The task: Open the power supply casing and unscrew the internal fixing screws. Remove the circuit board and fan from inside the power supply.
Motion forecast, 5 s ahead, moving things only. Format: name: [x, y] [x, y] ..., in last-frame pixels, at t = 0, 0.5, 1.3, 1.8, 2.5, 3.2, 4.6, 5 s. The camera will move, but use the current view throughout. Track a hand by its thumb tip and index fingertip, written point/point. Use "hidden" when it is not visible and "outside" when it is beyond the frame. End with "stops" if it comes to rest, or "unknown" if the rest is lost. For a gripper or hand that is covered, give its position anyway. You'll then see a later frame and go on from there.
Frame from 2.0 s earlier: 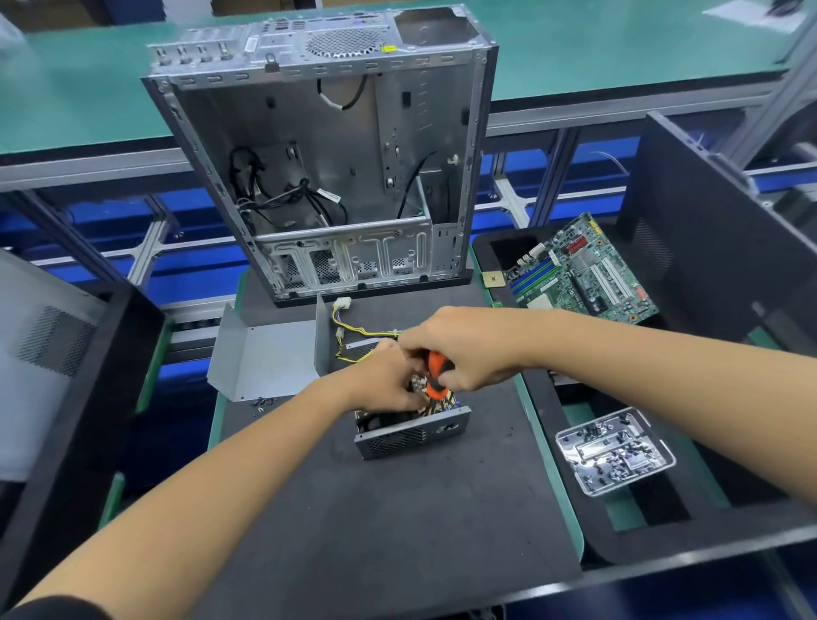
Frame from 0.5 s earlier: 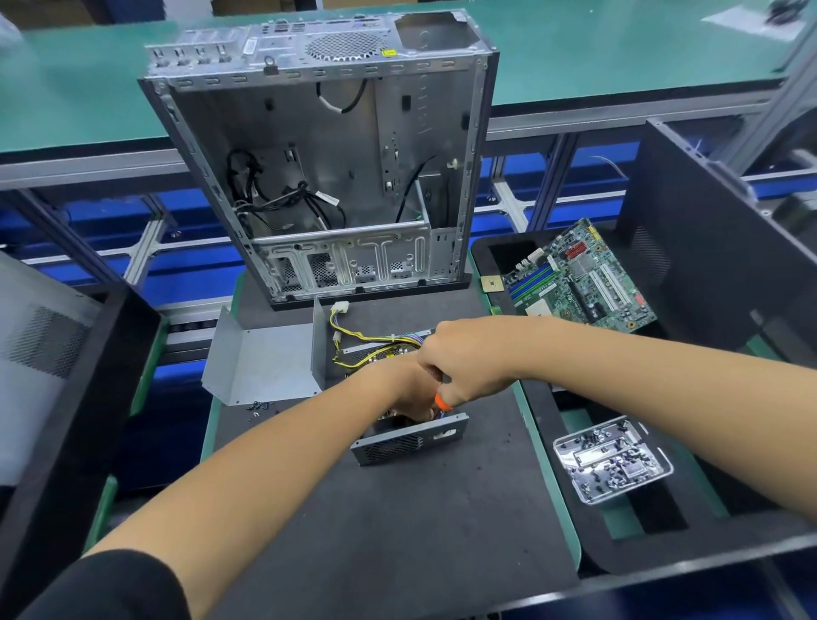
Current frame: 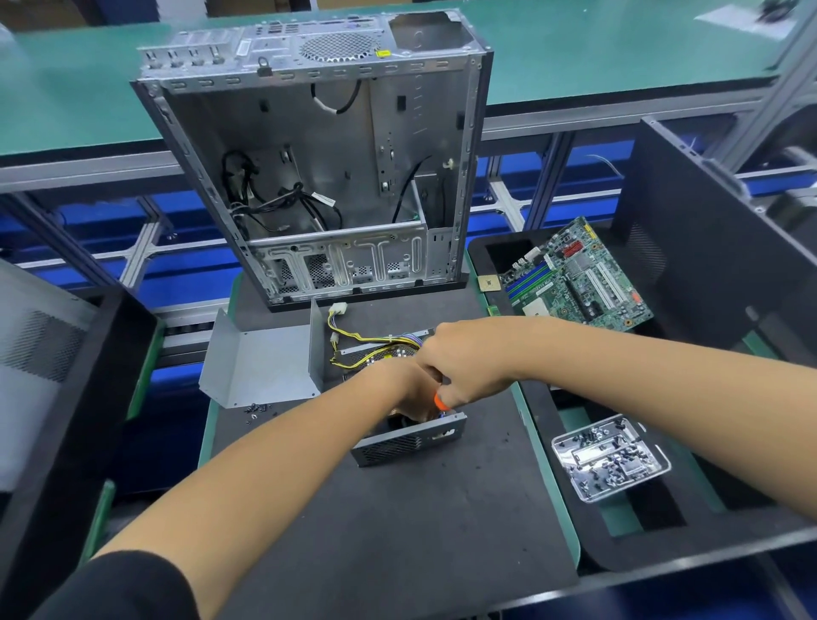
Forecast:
orange and black screwdriver: [441, 395] [443, 392] [449, 387] [438, 387] [435, 388] [435, 385] [396, 348] [463, 351]

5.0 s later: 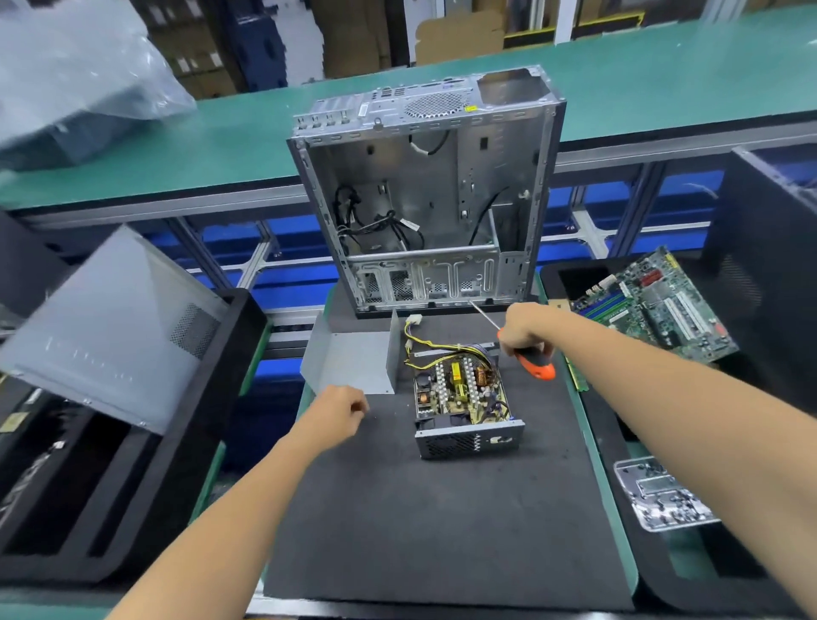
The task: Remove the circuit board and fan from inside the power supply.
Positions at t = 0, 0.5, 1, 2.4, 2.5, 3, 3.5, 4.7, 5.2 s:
orange and black screwdriver: [516, 343] [517, 365] [506, 358] stops
metal power supply casing base with vent: [467, 431] [467, 431] [468, 430] [471, 432] [472, 432] [472, 430] [469, 433] [474, 447] [474, 447]
left hand: [355, 412]/[363, 415] [395, 399]/[394, 406] [451, 415]/[440, 416] [438, 417]/[441, 415] [435, 415]/[440, 417] [434, 408]/[435, 415] [439, 421]/[447, 414] [434, 440]/[444, 430] [432, 409]/[437, 415]
right hand: [512, 345]/[526, 347] [514, 387]/[528, 383] [505, 397]/[523, 404] [467, 408]/[473, 411] [468, 406]/[473, 412] [474, 399]/[463, 409] [481, 407]/[446, 411] [484, 420]/[438, 421] [478, 403]/[472, 412]

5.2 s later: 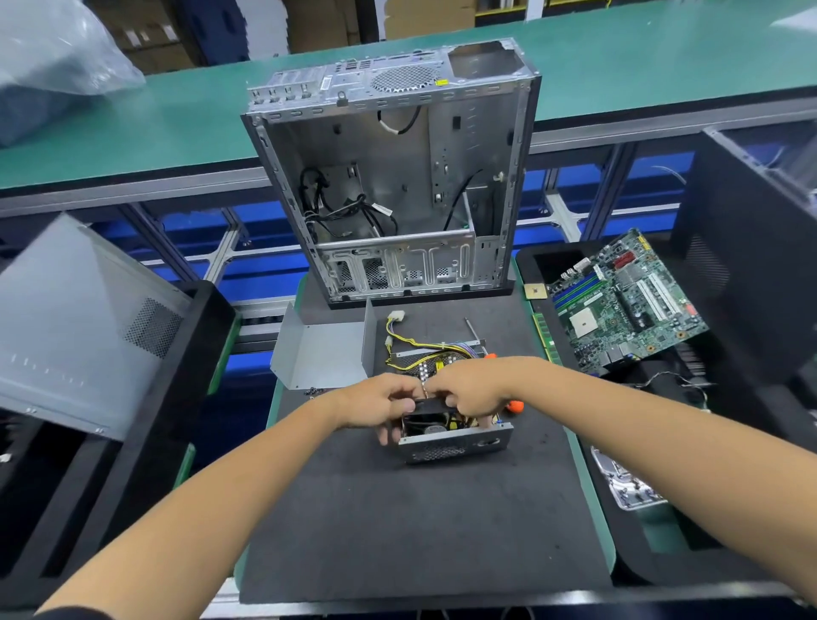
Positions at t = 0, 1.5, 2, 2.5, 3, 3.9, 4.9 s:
black cooling fan: [428, 413] [445, 387] [434, 399] [431, 408] [403, 353] [312, 326] [325, 345]
left hand: [411, 400]/[416, 407] [454, 379]/[455, 373] [440, 396]/[464, 387] [435, 410]/[470, 397] [411, 337]/[413, 331] [298, 311]/[311, 296] [330, 311]/[334, 298]
right hand: [457, 392]/[451, 402] [498, 409]/[500, 411] [497, 406]/[500, 408] [497, 401]/[500, 404] [455, 334]/[441, 332] [318, 351]/[329, 313] [341, 312]/[342, 290]

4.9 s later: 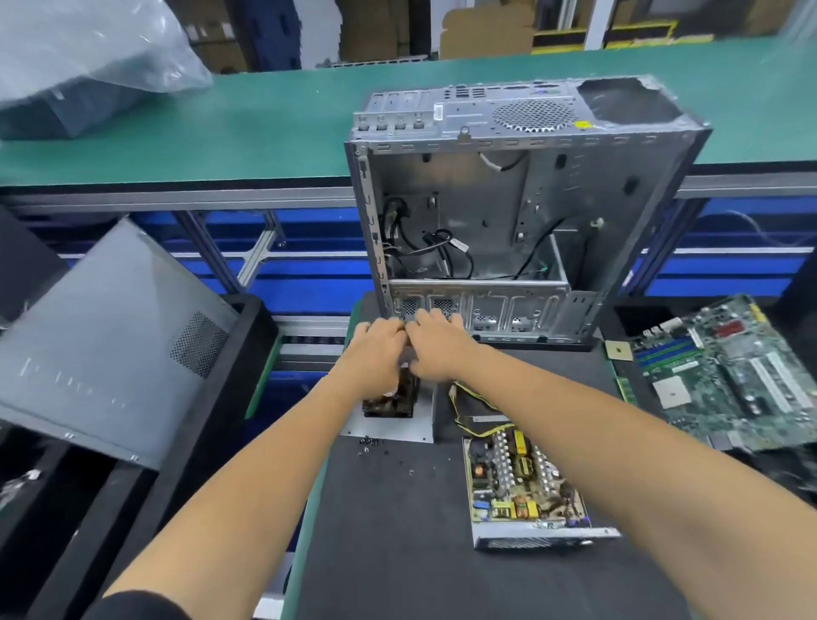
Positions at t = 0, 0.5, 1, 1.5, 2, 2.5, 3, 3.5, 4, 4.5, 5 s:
power supply circuit board with yellow wires: [523, 477] [523, 477] [526, 478] [527, 477] [525, 478] [533, 482] [523, 491] [524, 489] [560, 488] [564, 475] [548, 391]
metal power supply casing base with vent: [536, 527] [536, 527] [536, 527] [536, 527] [536, 523] [538, 520] [531, 530] [519, 525] [525, 515] [524, 515] [522, 498]
left hand: [398, 357]/[403, 341] [516, 417]/[503, 404] [505, 427]/[490, 406] [507, 419]/[502, 403] [497, 413]/[487, 426] [479, 407]/[472, 422] [473, 413]/[476, 426] [488, 417]/[478, 424] [494, 420]/[486, 424] [471, 410]/[476, 417] [497, 391]/[493, 382]
right hand: [409, 359]/[411, 332] [563, 411]/[578, 426] [531, 466]/[573, 443] [539, 456]/[546, 447] [551, 455]/[542, 440] [547, 439]/[552, 437] [540, 452]/[522, 442] [543, 457]/[523, 446] [574, 440]/[555, 424] [572, 400]/[556, 390] [579, 326]/[582, 325]

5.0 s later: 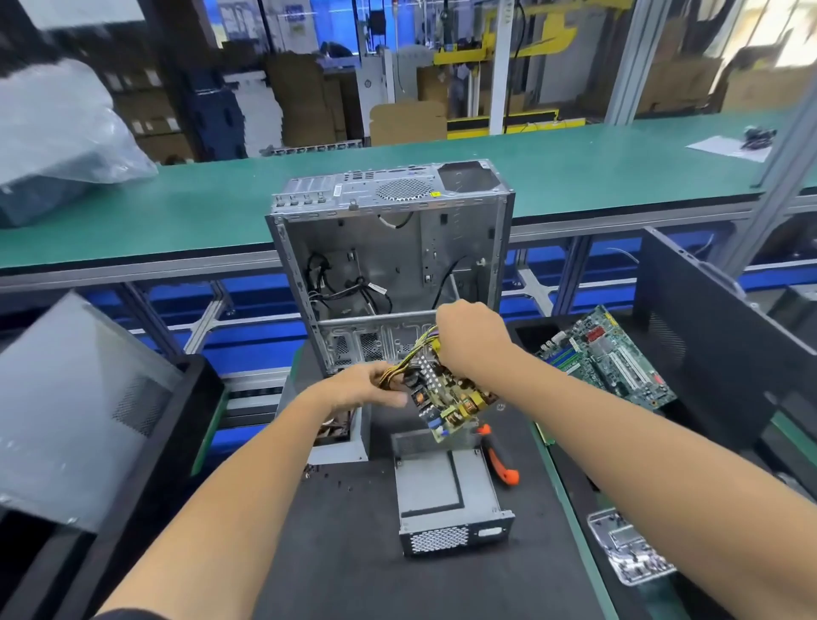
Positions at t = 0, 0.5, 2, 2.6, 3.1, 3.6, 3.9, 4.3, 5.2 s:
orange and black screwdriver: [492, 449] [492, 449] [492, 449] [492, 449] [487, 441] [492, 396] [362, 434] [215, 584] outside
power supply circuit board with yellow wires: [446, 390] [430, 382] [418, 412] [426, 410] [415, 399] stops
left hand: [406, 395]/[405, 390] [357, 339]/[365, 346] [359, 367]/[370, 357] [410, 396]/[411, 399] [383, 472]/[386, 476] [335, 502]/[342, 502] [309, 505]/[312, 508] outside outside
right hand: [453, 333]/[450, 330] [448, 343]/[448, 342] [427, 371]/[430, 368] [445, 399]/[445, 405] [496, 457]/[492, 435] [475, 401]/[490, 383] [361, 441]/[362, 448] [202, 599]/[210, 598] outside

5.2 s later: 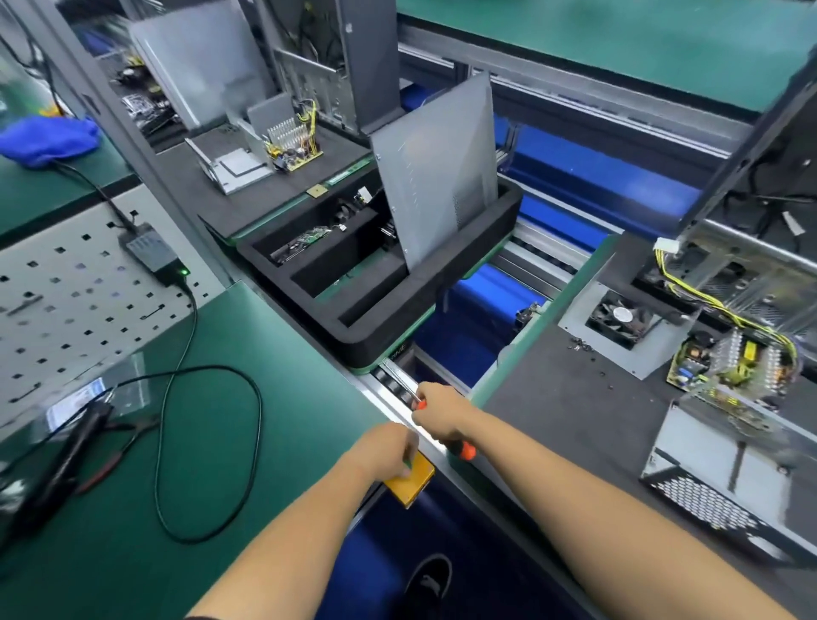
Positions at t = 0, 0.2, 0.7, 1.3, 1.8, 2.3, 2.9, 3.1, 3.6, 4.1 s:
orange and black screwdriver: [431, 414] [428, 407] [442, 376] [652, 315] outside outside [797, 391] [758, 391] [652, 418] [642, 416]
left hand: [400, 471]/[407, 457] [400, 468]/[408, 459] [413, 414]/[406, 416] [600, 300]/[599, 311] [765, 346]/[754, 348] [795, 369]/[776, 373] [776, 350]/[755, 360] [734, 334]/[717, 347] [665, 339]/[679, 345] [665, 339]/[679, 344]
right hand: [421, 413]/[419, 409] [416, 406]/[415, 404] [428, 379]/[430, 380] [617, 305]/[644, 313] outside outside [802, 360]/[800, 381] [758, 364]/[770, 387] [651, 390]/[660, 403] [645, 393]/[664, 394]

